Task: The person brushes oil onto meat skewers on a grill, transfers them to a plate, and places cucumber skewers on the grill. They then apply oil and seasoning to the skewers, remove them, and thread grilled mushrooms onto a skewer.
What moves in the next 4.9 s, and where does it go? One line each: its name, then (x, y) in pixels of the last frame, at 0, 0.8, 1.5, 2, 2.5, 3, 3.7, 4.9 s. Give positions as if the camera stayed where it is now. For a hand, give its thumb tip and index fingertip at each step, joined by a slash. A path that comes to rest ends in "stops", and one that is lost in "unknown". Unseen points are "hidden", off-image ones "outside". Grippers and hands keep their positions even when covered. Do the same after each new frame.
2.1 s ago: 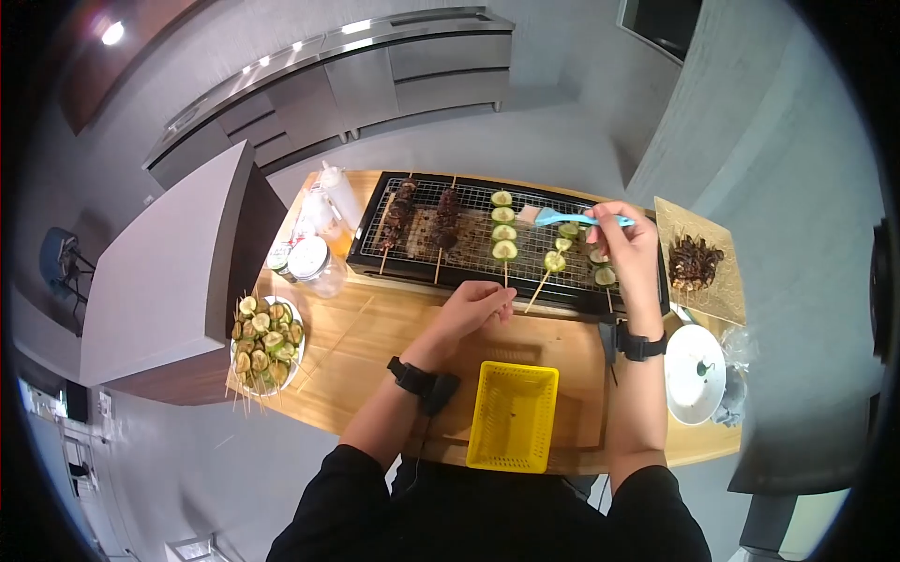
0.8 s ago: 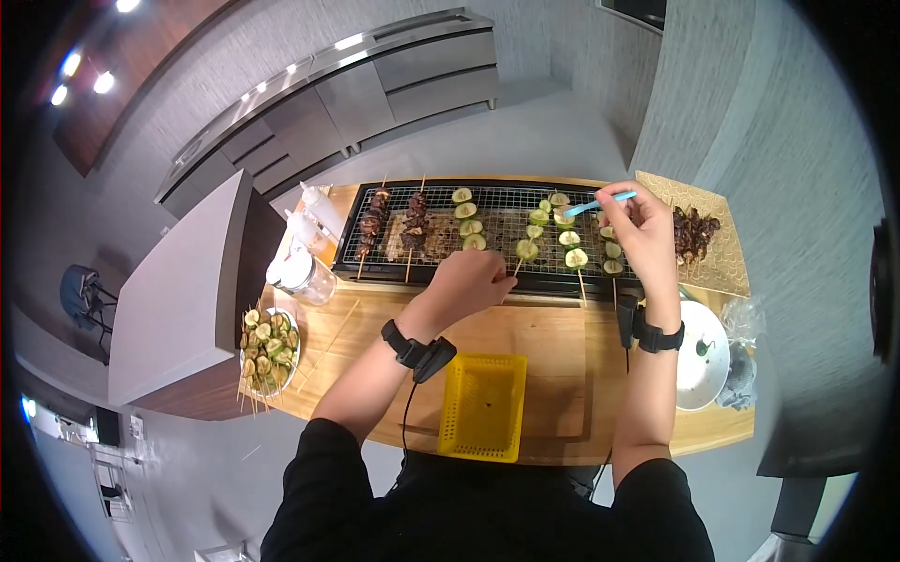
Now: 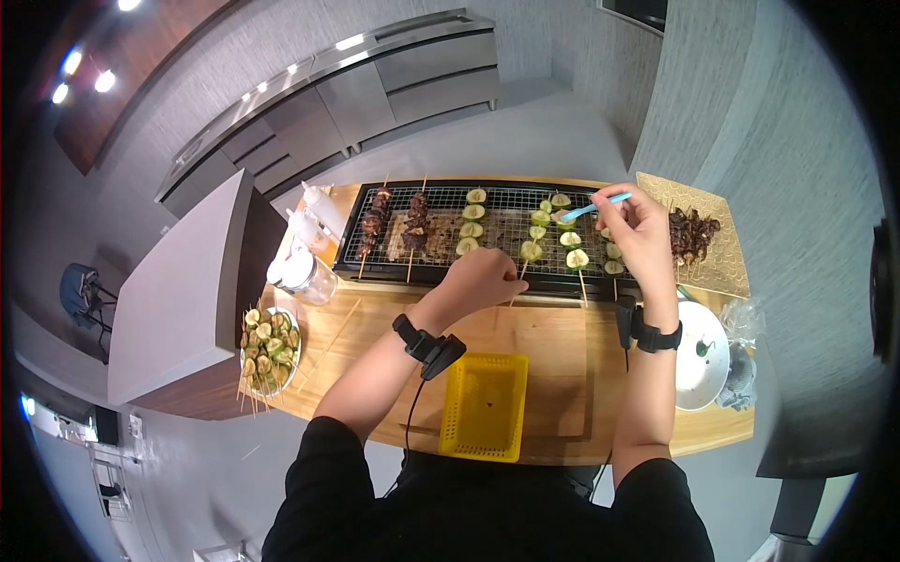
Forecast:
light blue basting brush: (586, 209) (577, 213) (548, 227) (544, 217) (543, 213) (549, 209) (547, 210) (556, 229)
right hand: (597, 200)/(596, 200) (585, 204)/(585, 206) (555, 222)/(556, 222) (553, 220)/(553, 217) (551, 215)/(552, 211) (556, 210)/(557, 204) (557, 209)/(557, 207) (569, 210)/(566, 220)

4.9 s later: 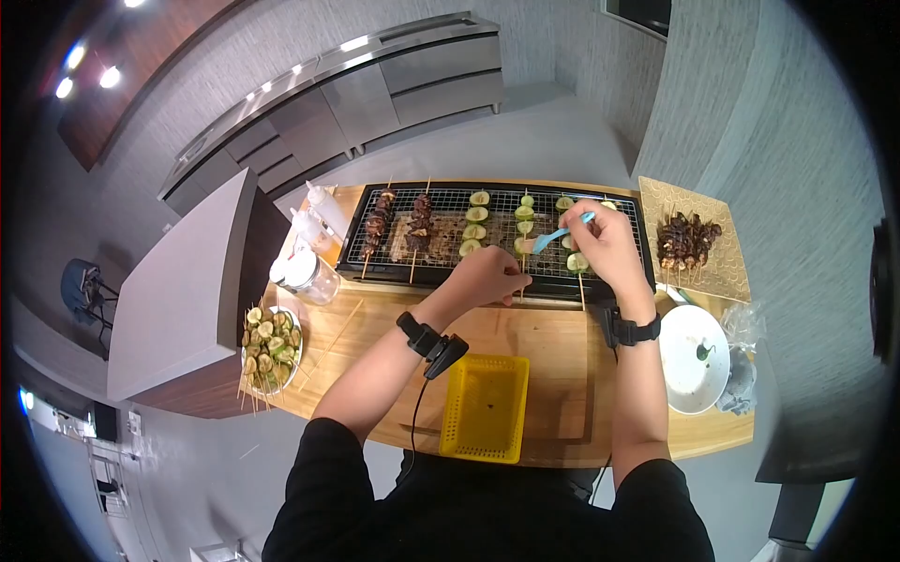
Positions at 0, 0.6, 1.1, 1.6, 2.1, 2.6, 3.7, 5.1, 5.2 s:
light blue basting brush: (558, 232) (579, 214) (584, 209) (574, 215) (566, 226) (573, 217) (565, 212) (564, 233) (564, 237)
left hand: (528, 282)/(511, 290) (540, 267)/(528, 281) (539, 269)/(533, 280) (533, 277)/(527, 291) (533, 280)/(523, 298) (534, 284)/(521, 303) stops
right hand: (571, 213)/(568, 222) (597, 197)/(590, 206) (604, 194)/(594, 202) (592, 198)/(585, 208) (575, 206)/(574, 221) (584, 201)/(580, 217) (575, 211)/(574, 205) (574, 229)/(572, 229) (574, 231)/(573, 232)

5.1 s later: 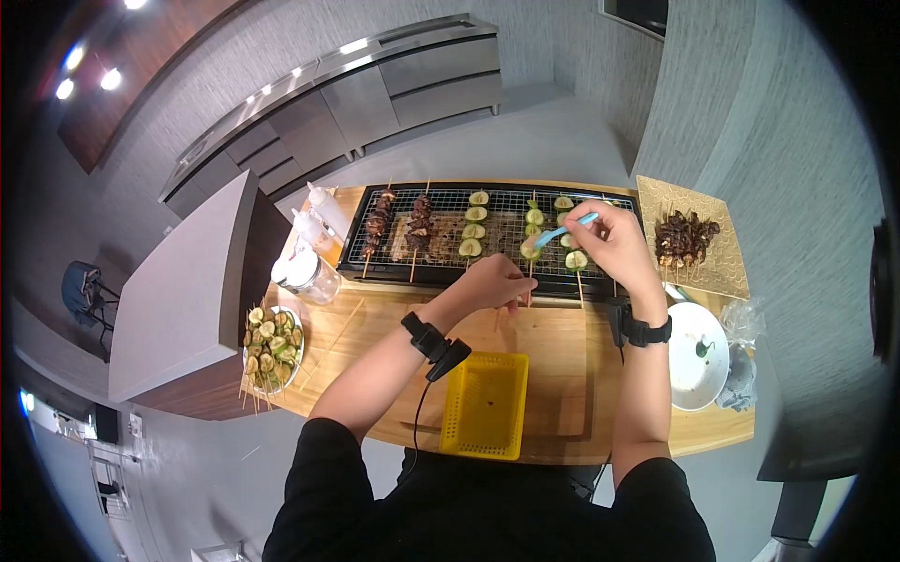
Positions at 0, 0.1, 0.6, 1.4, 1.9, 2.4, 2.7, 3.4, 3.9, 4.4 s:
light blue basting brush: (561, 230) (561, 235) (604, 217) (609, 249) (609, 237) (606, 220) (601, 220) (598, 209) (597, 220) (604, 219)
left hand: (535, 284)/(520, 303) (535, 285)/(520, 304) (544, 297)/(526, 312) (597, 304)/(593, 307) stops
right hand: (571, 227)/(570, 227) (571, 228)/(570, 230) (618, 210)/(616, 212) (618, 239)/(620, 241) (616, 229)/(618, 231) (615, 217)/(615, 218) (612, 214)/(611, 212) (606, 216)/(605, 208) (609, 218)/(605, 216) (615, 215)/(613, 214)

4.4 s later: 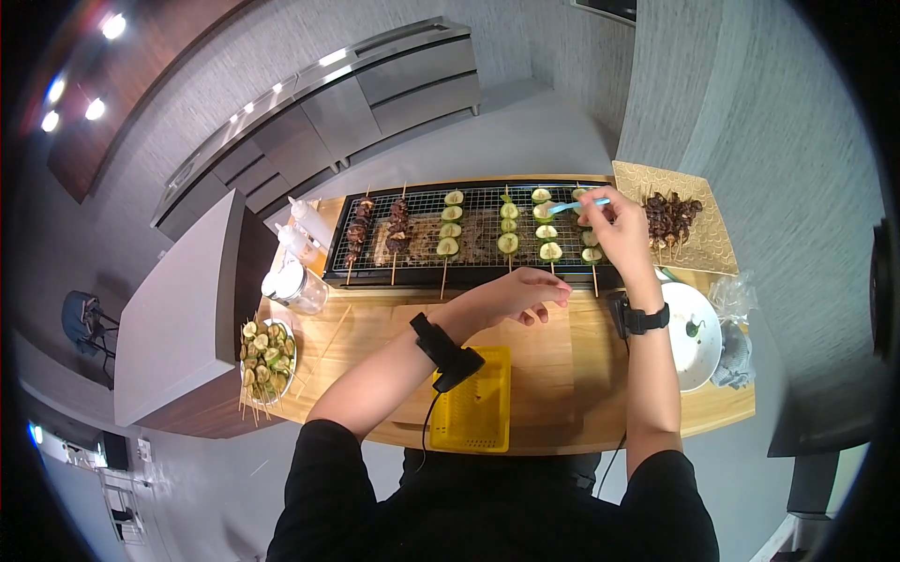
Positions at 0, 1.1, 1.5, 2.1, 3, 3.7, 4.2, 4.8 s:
light blue basting brush: (574, 205) (577, 221) (579, 227) (583, 229) (600, 205) (589, 221) (585, 227) (585, 212)
left hand: (569, 291)/(569, 295) (568, 291)/(567, 295) (569, 291)/(567, 296) (566, 292)/(567, 294) (561, 277)/(568, 276) stops
right hand: (585, 201)/(584, 200) (586, 210)/(588, 214) (585, 214)/(587, 219) (589, 214)/(590, 219) (614, 195)/(611, 198) (598, 210)/(597, 214) (591, 212)/(592, 220) (593, 207)/(594, 213)

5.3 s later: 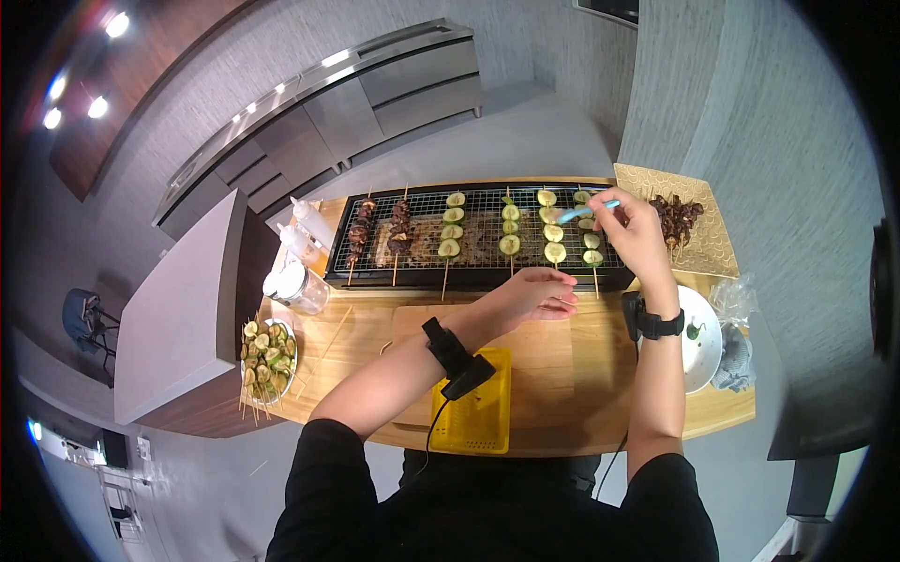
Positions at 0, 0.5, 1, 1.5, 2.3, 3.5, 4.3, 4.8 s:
light blue basting brush: (584, 211) (579, 214) (575, 209) (573, 204) (578, 214) (635, 224) (624, 239) (624, 224)
left hand: (569, 286)/(574, 284) (570, 286)/(573, 284) (569, 287)/(574, 285) (571, 290)/(574, 287) (571, 291)/(574, 288) (575, 309)/(581, 312) (603, 288)/(609, 293) (600, 289)/(608, 293)
right hand: (594, 205)/(595, 206) (589, 204)/(590, 203) (587, 202)/(587, 201) (583, 206)/(582, 199) (588, 208)/(587, 207) (647, 220)/(645, 220) (632, 228)/(631, 234) (634, 219)/(630, 222)

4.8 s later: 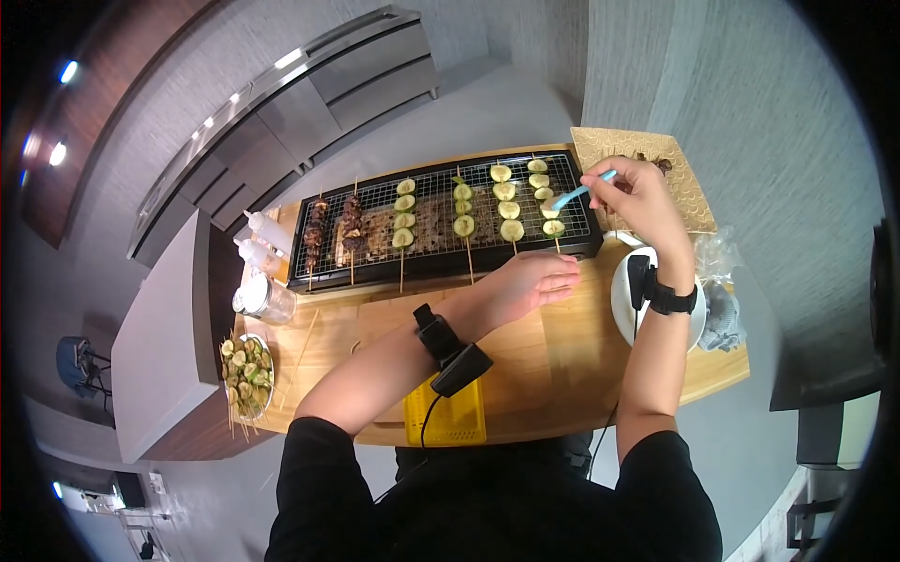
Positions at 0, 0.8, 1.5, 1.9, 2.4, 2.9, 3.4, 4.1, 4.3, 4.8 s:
light blue basting brush: (579, 190) (570, 173) (562, 166) (571, 157) (575, 183) (582, 202) (589, 177) (592, 176) (593, 175) (598, 205)
right hand: (590, 183)/(586, 186) (581, 167)/(579, 168) (576, 161)/(573, 159) (584, 161)/(579, 159) (589, 174)/(584, 174) (596, 185)/(591, 190) (611, 167)/(603, 168) (610, 165)/(603, 165) (612, 166)/(605, 166) (609, 191)/(608, 195)

